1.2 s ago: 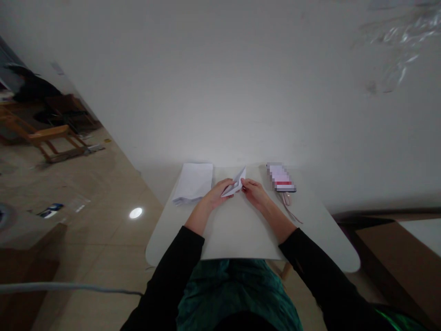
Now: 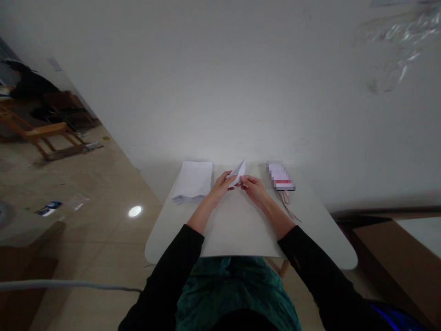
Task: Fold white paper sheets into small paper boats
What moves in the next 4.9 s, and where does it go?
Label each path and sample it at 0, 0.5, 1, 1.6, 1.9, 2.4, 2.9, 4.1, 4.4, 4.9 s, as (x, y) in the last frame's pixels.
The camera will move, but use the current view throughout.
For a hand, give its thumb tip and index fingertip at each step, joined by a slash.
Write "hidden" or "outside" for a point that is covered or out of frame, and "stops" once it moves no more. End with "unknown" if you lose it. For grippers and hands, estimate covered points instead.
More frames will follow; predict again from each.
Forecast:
small white paper boat: (238, 175) (239, 174) (239, 178) (238, 177) (239, 176) (239, 184) (239, 187) (237, 192) (239, 188) (237, 181)

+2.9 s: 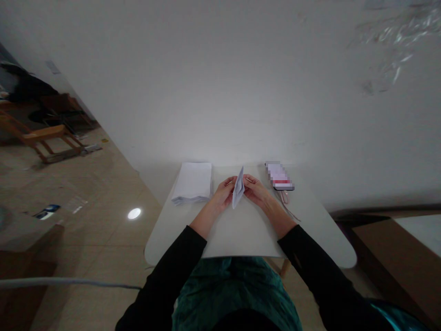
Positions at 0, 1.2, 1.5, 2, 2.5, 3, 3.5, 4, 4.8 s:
small white paper boat: (238, 188) (237, 193) (238, 188) (236, 182) (234, 180) (233, 181) (229, 182) (234, 177) (238, 182)
left hand: (240, 179)/(239, 180) (239, 182)/(235, 177) (239, 180)/(238, 181) (235, 176)/(236, 177) (234, 177)/(232, 177) (233, 175)/(230, 178) (228, 173)/(227, 179) (233, 174)/(232, 175) (235, 182)/(233, 178)
right hand: (243, 180)/(241, 179) (240, 184)/(242, 183) (243, 181)/(246, 179) (240, 181)/(239, 178) (236, 185)/(236, 180) (234, 189)/(234, 180) (230, 189)/(231, 187) (236, 181)/(236, 183) (240, 186)/(248, 172)

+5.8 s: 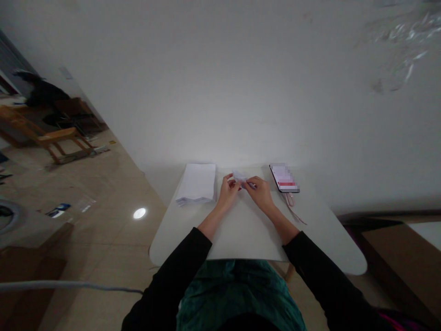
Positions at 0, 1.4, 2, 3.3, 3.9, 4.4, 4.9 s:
small white paper boat: (240, 180) (247, 180) (251, 181) (240, 185) (241, 190) (241, 180) (238, 172)
left hand: (240, 181)/(235, 174) (243, 186)/(246, 174) (245, 188)/(247, 173) (238, 178)/(244, 175) (244, 181)/(246, 182) (239, 182)/(241, 178) (238, 177)/(239, 169)
right hand: (244, 183)/(243, 185) (246, 182)/(244, 184) (248, 183)/(248, 183) (242, 178)/(239, 180) (245, 185)/(242, 181) (255, 176)/(257, 172) (256, 176)/(257, 172)

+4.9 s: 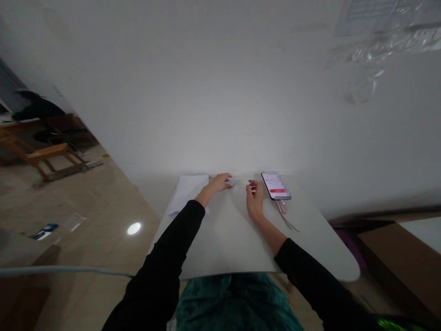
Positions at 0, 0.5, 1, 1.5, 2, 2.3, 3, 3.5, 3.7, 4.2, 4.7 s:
small white paper boat: (232, 182) (228, 186) (220, 184) stops
white paper sheet: (189, 190) (189, 190) (189, 190) (189, 190) (190, 192) (191, 192) (190, 192) (191, 192) (192, 192) (179, 187) (203, 187)
left hand: (232, 187)/(233, 179) (200, 179)/(199, 174) (186, 193)/(176, 187) (189, 197)/(177, 193) (183, 194)/(177, 187) (181, 193)/(178, 189) (180, 190)/(177, 193) (179, 194)/(177, 195) (178, 193)/(174, 189) (165, 187)/(165, 187) (199, 183)/(195, 182)
right hand: (249, 186)/(249, 182) (238, 192)/(233, 187) (228, 186)/(226, 187) (218, 194)/(215, 191) (210, 205)/(207, 201) (210, 205)/(207, 201) (211, 205)/(209, 201) (213, 202)/(208, 193) (213, 203)/(207, 198) (212, 202)/(208, 202) (225, 197)/(217, 185)

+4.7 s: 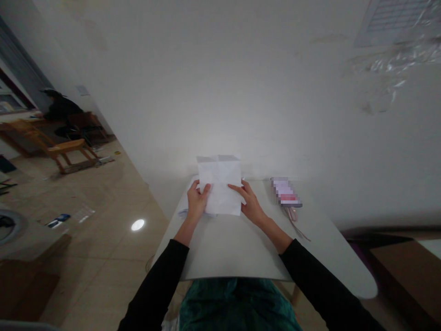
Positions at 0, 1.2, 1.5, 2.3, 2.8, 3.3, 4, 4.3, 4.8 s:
white paper sheet: (220, 186) (239, 198) (234, 193) (233, 195) (237, 195) (237, 205) (236, 201) (236, 203) (241, 209)
left hand: (211, 184)/(206, 182) (226, 192)/(226, 195) (228, 194)/(227, 192) (231, 203)/(228, 190) (221, 189)/(226, 189) (234, 200)/(231, 202) (228, 192)/(225, 193) (227, 191)/(222, 186) (235, 196)/(230, 195)
right hand: (235, 199)/(228, 186) (249, 185)/(247, 187) (258, 183)/(259, 170) (246, 206)/(242, 203) (249, 191)/(250, 200) (243, 196)/(244, 197) (234, 202)/(236, 195) (235, 201)/(236, 197) (243, 192)/(243, 193)

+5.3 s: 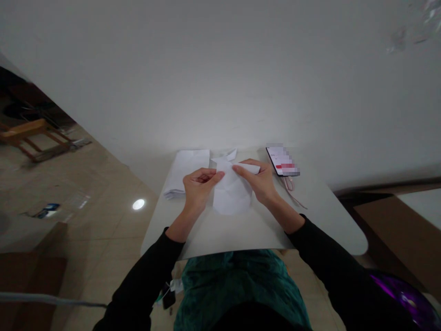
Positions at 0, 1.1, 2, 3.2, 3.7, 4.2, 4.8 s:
white paper sheet: (232, 188) (242, 174) (241, 176) (229, 184) (227, 177) (227, 179) (231, 180)
left hand: (224, 173)/(218, 172) (227, 176)/(220, 167) (228, 177)/(221, 167) (229, 176)/(225, 185) (221, 170)/(214, 183) (228, 176)/(223, 175) (230, 176)/(226, 173)
right hand: (234, 167)/(234, 169) (254, 151)/(256, 152) (253, 152)/(255, 152) (234, 168)/(243, 153) (232, 169)/(235, 174) (238, 165)/(238, 168) (249, 160)/(243, 163)

